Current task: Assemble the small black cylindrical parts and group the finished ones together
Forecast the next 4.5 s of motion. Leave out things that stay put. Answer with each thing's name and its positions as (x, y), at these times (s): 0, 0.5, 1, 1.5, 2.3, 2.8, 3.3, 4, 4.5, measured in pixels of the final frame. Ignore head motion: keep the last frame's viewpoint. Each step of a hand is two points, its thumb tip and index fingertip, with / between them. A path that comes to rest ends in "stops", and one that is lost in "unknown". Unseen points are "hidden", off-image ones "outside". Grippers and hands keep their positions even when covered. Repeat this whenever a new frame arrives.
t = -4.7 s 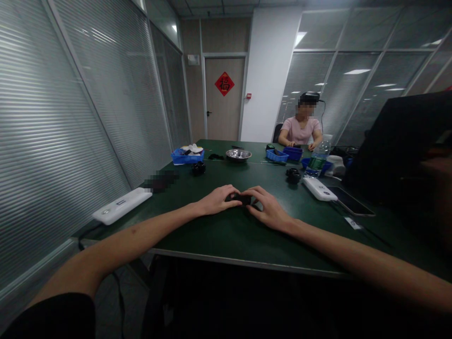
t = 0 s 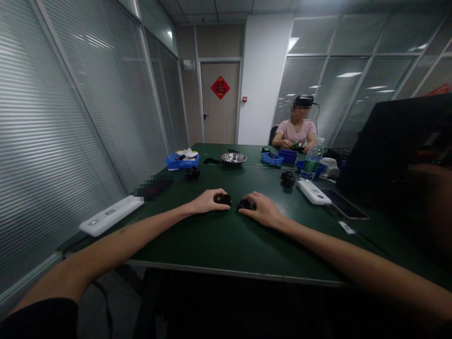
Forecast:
black cylindrical part: (223, 200) (229, 204) (229, 206) (254, 192) hidden hidden (279, 181) stops
black ring-shaped part: (246, 203) (240, 202) (234, 205) (254, 191) hidden hidden (279, 179) stops
left hand: (230, 208)/(228, 199) (232, 214)/(232, 197) (232, 214)/(233, 194) (231, 209)/(232, 190) (202, 185)/(204, 182) (187, 178)/(189, 176) (188, 179)/(191, 177) (190, 180)/(192, 179) (191, 180)/(193, 180)
right hand: (240, 210)/(243, 202) (244, 208)/(235, 196) (240, 212)/(225, 202) (258, 197)/(250, 188) (292, 188)/(290, 179) (278, 187)/(274, 180) (279, 184)/(279, 178) (268, 189)/(272, 187) (288, 182)/(298, 171)

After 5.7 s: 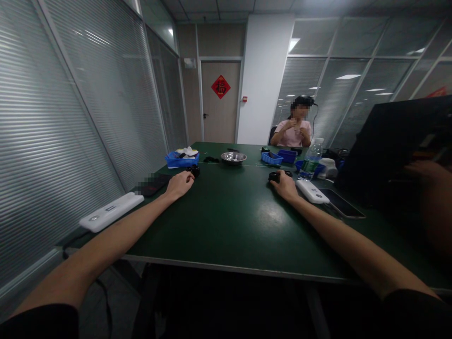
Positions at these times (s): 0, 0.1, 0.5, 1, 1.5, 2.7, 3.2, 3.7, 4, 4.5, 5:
black cylindrical part: hidden hidden hidden hidden hidden hidden hidden (188, 174) (187, 174) (187, 174) (229, 205)
left hand: (192, 179)/(194, 179) (192, 179)/(194, 179) (193, 180)/(194, 180) (194, 180)/(195, 181) (193, 180)/(195, 180) (193, 180)/(195, 181) (193, 180)/(195, 181) (188, 176)/(188, 169) (190, 176)/(190, 170) (190, 176)/(188, 173) (228, 207)/(229, 205)
right hand: (273, 181)/(278, 173) (272, 184)/(278, 173) (258, 189)/(264, 183) (272, 171)/(272, 161) (267, 175)/(272, 173) (279, 165)/(279, 170) (293, 181)/(289, 168) (240, 216)/(232, 198) (225, 257)/(210, 238) (225, 256)/(211, 236) (237, 209)/(233, 201)

